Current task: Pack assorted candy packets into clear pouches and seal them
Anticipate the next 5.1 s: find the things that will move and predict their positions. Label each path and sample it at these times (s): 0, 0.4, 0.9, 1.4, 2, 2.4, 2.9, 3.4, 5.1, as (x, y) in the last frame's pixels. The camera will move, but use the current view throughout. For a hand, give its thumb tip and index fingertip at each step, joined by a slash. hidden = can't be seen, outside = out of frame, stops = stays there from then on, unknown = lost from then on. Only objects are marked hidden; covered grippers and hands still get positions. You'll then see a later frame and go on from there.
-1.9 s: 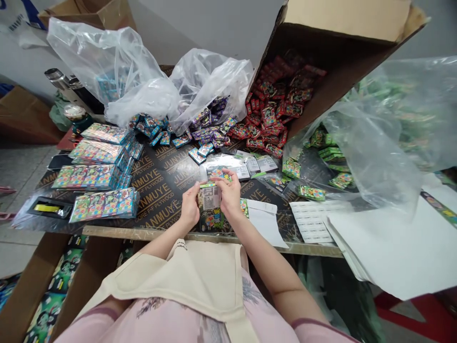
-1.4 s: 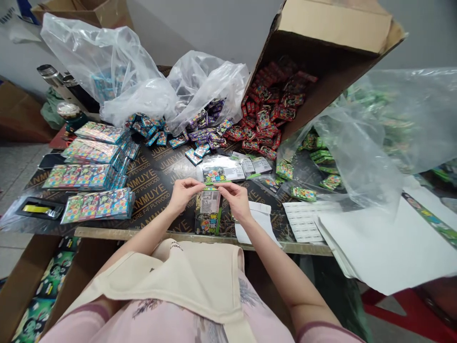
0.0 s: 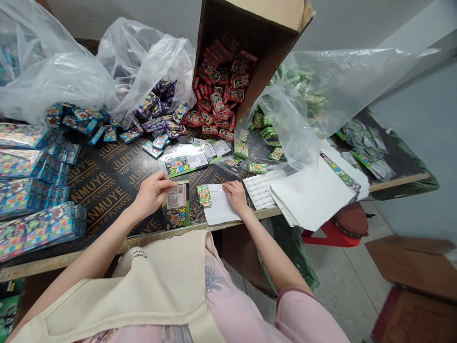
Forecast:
clear pouch with green-black printed header: (176, 205) (176, 205) (171, 208) (167, 202) (150, 201) (147, 204) (146, 204) (167, 205) (14, 234)
left hand: (172, 186)/(180, 186) (172, 185)/(174, 187) (171, 189)/(170, 189) (157, 182)/(162, 177) (166, 220)/(175, 205) (164, 219)/(172, 204) (165, 214)/(173, 202) (165, 184)/(166, 179) (48, 245)/(42, 232)
right hand: (224, 187)/(220, 187) (226, 179)/(225, 182) (168, 183)/(177, 184) (209, 168)/(207, 161) (230, 188)/(227, 189) (230, 185)/(229, 187) (230, 186)/(225, 185) (233, 175)/(233, 177) (217, 189)/(221, 185)

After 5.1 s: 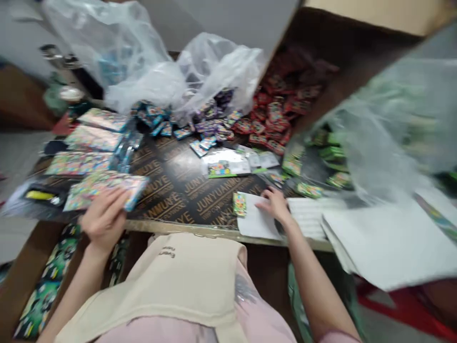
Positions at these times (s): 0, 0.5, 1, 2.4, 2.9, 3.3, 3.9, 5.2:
white label backing sheet: (257, 217) (393, 289) hidden hidden hidden hidden hidden hidden
green candy packet: (239, 204) (239, 204) (239, 204) (239, 204) (239, 204) (243, 204) (250, 203) (248, 193)
white sheet of printed labels: (307, 217) (307, 217) (307, 217) (228, 180) (225, 185) (222, 210) (212, 205) (243, 202)
right hand: (258, 201)/(264, 199) (402, 314)/(407, 303) (327, 250)/(357, 252) (240, 206)/(244, 187) (240, 198)/(240, 192) (246, 192)/(243, 199) (245, 209)/(250, 191) (236, 175)/(228, 159)

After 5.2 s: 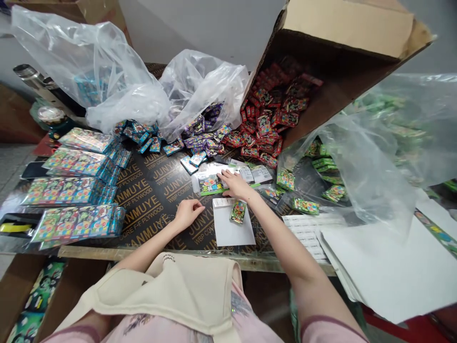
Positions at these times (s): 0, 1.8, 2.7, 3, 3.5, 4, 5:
clear pouch with green-black printed header: (216, 184) (197, 246) (175, 240) (185, 240) (179, 240) stops
left hand: (203, 206)/(201, 210) (183, 220)/(194, 209) (171, 221)/(181, 205) (177, 220)/(189, 206) (172, 218)/(187, 208) (173, 215)/(186, 207) (186, 208)/(191, 210)
right hand: (225, 192)/(217, 176) (186, 217)/(193, 194) (284, 236)/(298, 223) (303, 247)/(303, 241) (322, 246)/(317, 245) (309, 248)/(316, 237) (200, 199)/(201, 184)

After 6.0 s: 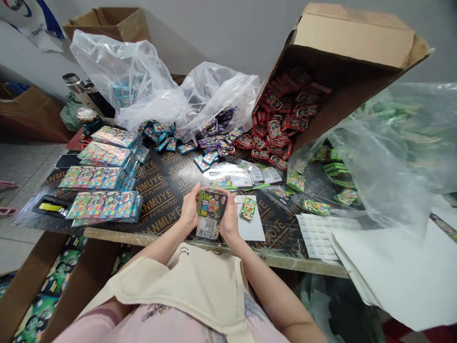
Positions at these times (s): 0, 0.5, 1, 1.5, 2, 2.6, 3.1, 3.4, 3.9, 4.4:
clear pouch with green-black printed header: (210, 214) (210, 220) (211, 221) (192, 204) (189, 212) (183, 208) (189, 209) (190, 205) (183, 206) (181, 207)
blue candy packet: hidden hidden hidden (184, 146) (184, 148) (208, 207) (219, 212) (213, 205) hidden hidden
purple candy packet: hidden hidden hidden hidden hidden hidden hidden hidden (216, 147) (213, 172)
left hand: (199, 183)/(208, 189) (211, 197)/(210, 195) (212, 205)/(212, 205) (169, 190)/(169, 190) (206, 230)/(208, 204) (211, 201)/(209, 208) (197, 224)/(204, 192) (197, 219)/(199, 186) (194, 221)/(210, 201) (197, 218)/(204, 205)
right hand: (229, 192)/(215, 190) (221, 198)/(219, 194) (224, 204)/(221, 199) (183, 165)/(183, 154) (184, 151)/(186, 151) (212, 221)/(213, 190) (220, 223)/(218, 201) (213, 220)/(222, 190) (213, 152)/(216, 138) (218, 178)/(215, 173)

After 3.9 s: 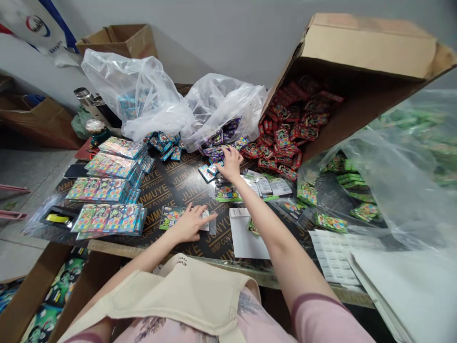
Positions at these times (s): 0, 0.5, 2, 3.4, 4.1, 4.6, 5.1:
purple candy packet: (221, 158) (218, 184) (222, 214) hidden hidden hidden hidden
red candy packet: hidden hidden hidden (275, 163) (222, 224) (233, 217) (214, 225)
left hand: (198, 235)/(215, 214) (201, 233)/(209, 219) (212, 214)/(211, 214) (207, 230)/(209, 198) (225, 219)/(217, 220) (209, 217)/(205, 207) (219, 222)/(223, 223)
right hand: (218, 162)/(221, 149) (223, 191)/(220, 185) (221, 222)/(228, 197) (260, 162)/(276, 156) (242, 212)/(221, 206) (232, 228)/(241, 200) (217, 240)/(222, 205)

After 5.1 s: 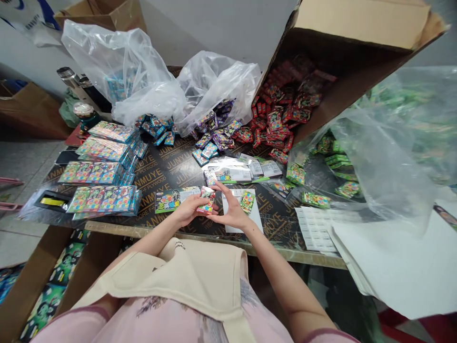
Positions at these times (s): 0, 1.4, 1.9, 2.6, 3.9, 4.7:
clear pouch with green-black printed header: (180, 200) (190, 200) (181, 203) (180, 202) (211, 213) (213, 214)
green candy packet: (296, 173) (267, 179) (240, 181) (213, 197) hidden hidden
left hand: (211, 198)/(215, 200) (203, 210)/(201, 179) (213, 195)/(210, 189) (189, 214)/(193, 183) (207, 189)/(207, 188) (214, 191)/(211, 192)
right hand: (209, 214)/(214, 182) (257, 177)/(267, 165) (252, 185)/(251, 180) (210, 207)/(214, 184) (222, 190)/(222, 187) (224, 190)/(224, 193)

